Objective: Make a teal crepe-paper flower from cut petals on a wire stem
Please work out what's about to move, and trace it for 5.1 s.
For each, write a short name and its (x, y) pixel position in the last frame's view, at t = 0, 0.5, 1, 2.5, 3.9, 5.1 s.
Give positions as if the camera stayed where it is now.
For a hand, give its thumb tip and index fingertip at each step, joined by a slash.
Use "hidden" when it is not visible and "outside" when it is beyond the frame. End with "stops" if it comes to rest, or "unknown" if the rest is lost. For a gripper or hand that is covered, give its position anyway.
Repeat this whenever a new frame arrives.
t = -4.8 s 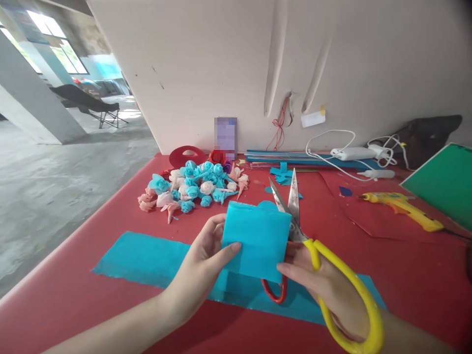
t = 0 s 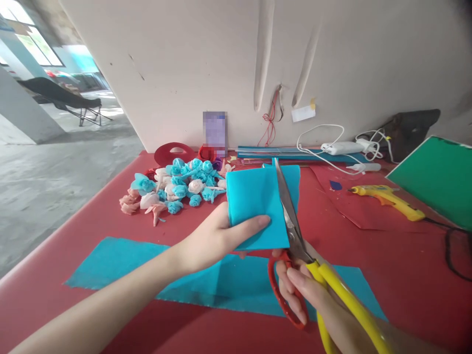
scissors with yellow and red handles: hidden (300, 250) (301, 234) (317, 236) (318, 232) (316, 231)
folded teal crepe-paper piece: (258, 207) (263, 211) (270, 203) (269, 166) (277, 180) (281, 192)
left hand: (273, 218)/(268, 231) (274, 220)/(264, 238) (280, 211)/(266, 233) (284, 175)/(273, 199) (290, 188)/(279, 204) (295, 199)/(286, 220)

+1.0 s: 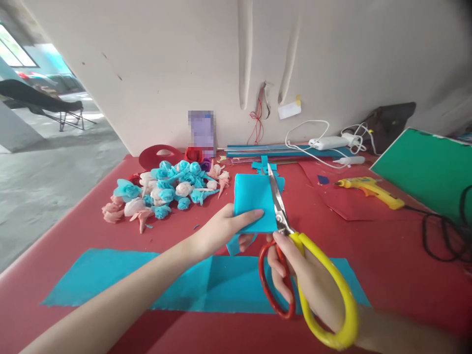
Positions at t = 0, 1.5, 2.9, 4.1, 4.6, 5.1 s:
scissors with yellow and red handles: (286, 232) (301, 233) (302, 229) (300, 228) (304, 221) (295, 222)
folded teal crepe-paper piece: (255, 203) (250, 166) (259, 180) (264, 191) (270, 199) (236, 161)
left hand: (265, 210)/(252, 233) (265, 175)/(255, 199) (272, 187)/(262, 203) (278, 198)/(269, 219) (283, 206)/(277, 220) (252, 168)/(246, 196)
right hand: (270, 230)/(280, 273) (283, 230)/(277, 233) (281, 226)/(282, 251) (280, 228)/(287, 272) (289, 216)/(300, 267) (278, 230)/(273, 240)

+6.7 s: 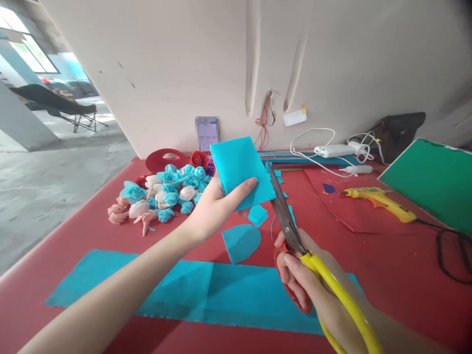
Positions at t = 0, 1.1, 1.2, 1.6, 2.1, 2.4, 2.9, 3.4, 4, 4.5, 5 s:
scissors with yellow and red handles: hidden (299, 249) (299, 249) (298, 247) (299, 244) (308, 231) (314, 215) (303, 229) (302, 230) (305, 228) (310, 224)
folded teal crepe-paper piece: (242, 173) (252, 184) (251, 184) (252, 186) (257, 190) (262, 197) (253, 185) (254, 187) (259, 195) (259, 189) (255, 179)
left hand: (257, 180)/(250, 204) (266, 192)/(255, 209) (266, 193)/(255, 209) (267, 194)/(254, 210) (272, 201)/(262, 214) (276, 206)/(267, 221) (269, 193)/(264, 210) (269, 194)/(268, 211) (275, 203)/(279, 217) (271, 199)/(277, 219) (263, 191)/(264, 208)

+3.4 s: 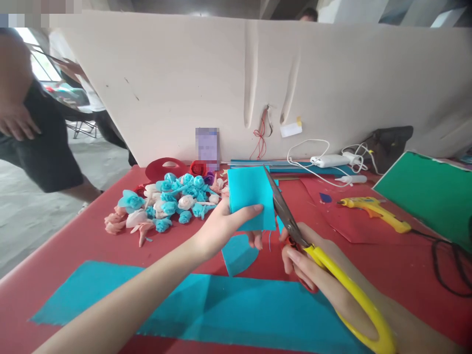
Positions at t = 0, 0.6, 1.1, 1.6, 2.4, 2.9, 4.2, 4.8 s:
scissors with yellow and red handles: (299, 241) (299, 242) (301, 240) (306, 236) (307, 237) (311, 234) (311, 235) (302, 246)
folded teal crepe-paper piece: (251, 199) (256, 207) (257, 201) (253, 191) (257, 189) (262, 196) (255, 185) (254, 187)
left hand: (266, 206)/(265, 223) (272, 215)/(276, 229) (268, 211)/(274, 231) (261, 203)/(261, 220) (257, 199)/(252, 221) (264, 207)/(254, 226) (250, 193)/(247, 221) (248, 193)/(242, 218)
right hand: (285, 244)/(281, 248) (283, 244)/(280, 259) (286, 243)/(276, 249) (290, 239)/(286, 249) (287, 245)/(280, 245) (294, 236)/(294, 261) (293, 234)/(299, 261) (285, 257)/(274, 250)

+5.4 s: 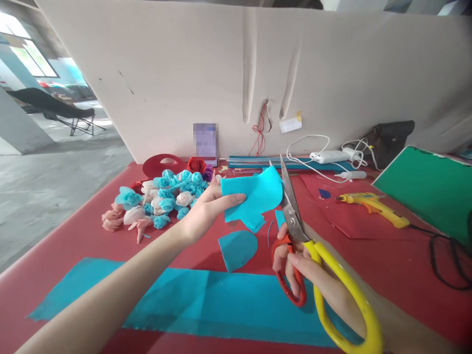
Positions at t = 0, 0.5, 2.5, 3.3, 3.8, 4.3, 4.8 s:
scissors with yellow and red handles: (299, 234) (296, 235) (328, 207) (332, 204) (308, 227) (305, 234) (305, 237)
folded teal crepe-paper piece: (254, 195) (244, 192) (297, 258) (289, 240) (254, 196) (257, 202) (259, 204)
left hand: (248, 196)/(238, 218) (240, 190)/(236, 217) (281, 230)/(269, 269) (294, 242)/(278, 266) (260, 198)/(236, 224) (265, 205)/(232, 224) (265, 205)/(238, 228)
right hand: (281, 244)/(276, 245) (281, 242)/(275, 241) (305, 233)/(295, 214) (305, 224)/(299, 214) (296, 252)/(288, 258) (290, 256)/(276, 240) (286, 247)/(278, 252)

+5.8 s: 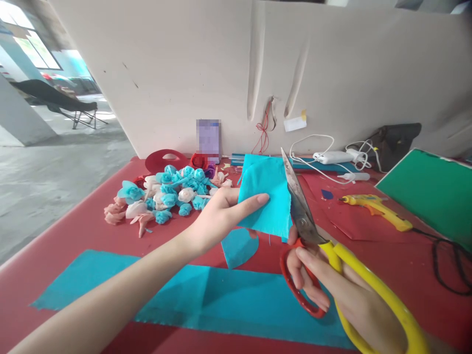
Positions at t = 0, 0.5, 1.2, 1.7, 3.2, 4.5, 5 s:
scissors with yellow and red handles: (312, 236) (309, 235) (308, 238) (309, 237) (302, 239) (301, 232) (308, 213)
folded teal crepe-paper piece: (265, 196) (253, 184) (257, 197) (254, 188) (241, 187) (249, 195) (247, 194)
left hand: (271, 197)/(262, 223) (257, 187)/(240, 210) (262, 200)/(237, 221) (253, 190)/(233, 207) (240, 186)/(222, 200) (249, 192)/(232, 209) (250, 192)/(244, 206)
right hand: (291, 241)/(289, 252) (288, 244)/(289, 257) (285, 244)/(285, 247) (290, 245)/(284, 251) (285, 246)/(276, 251) (287, 237)/(289, 258) (297, 221)/(311, 242)

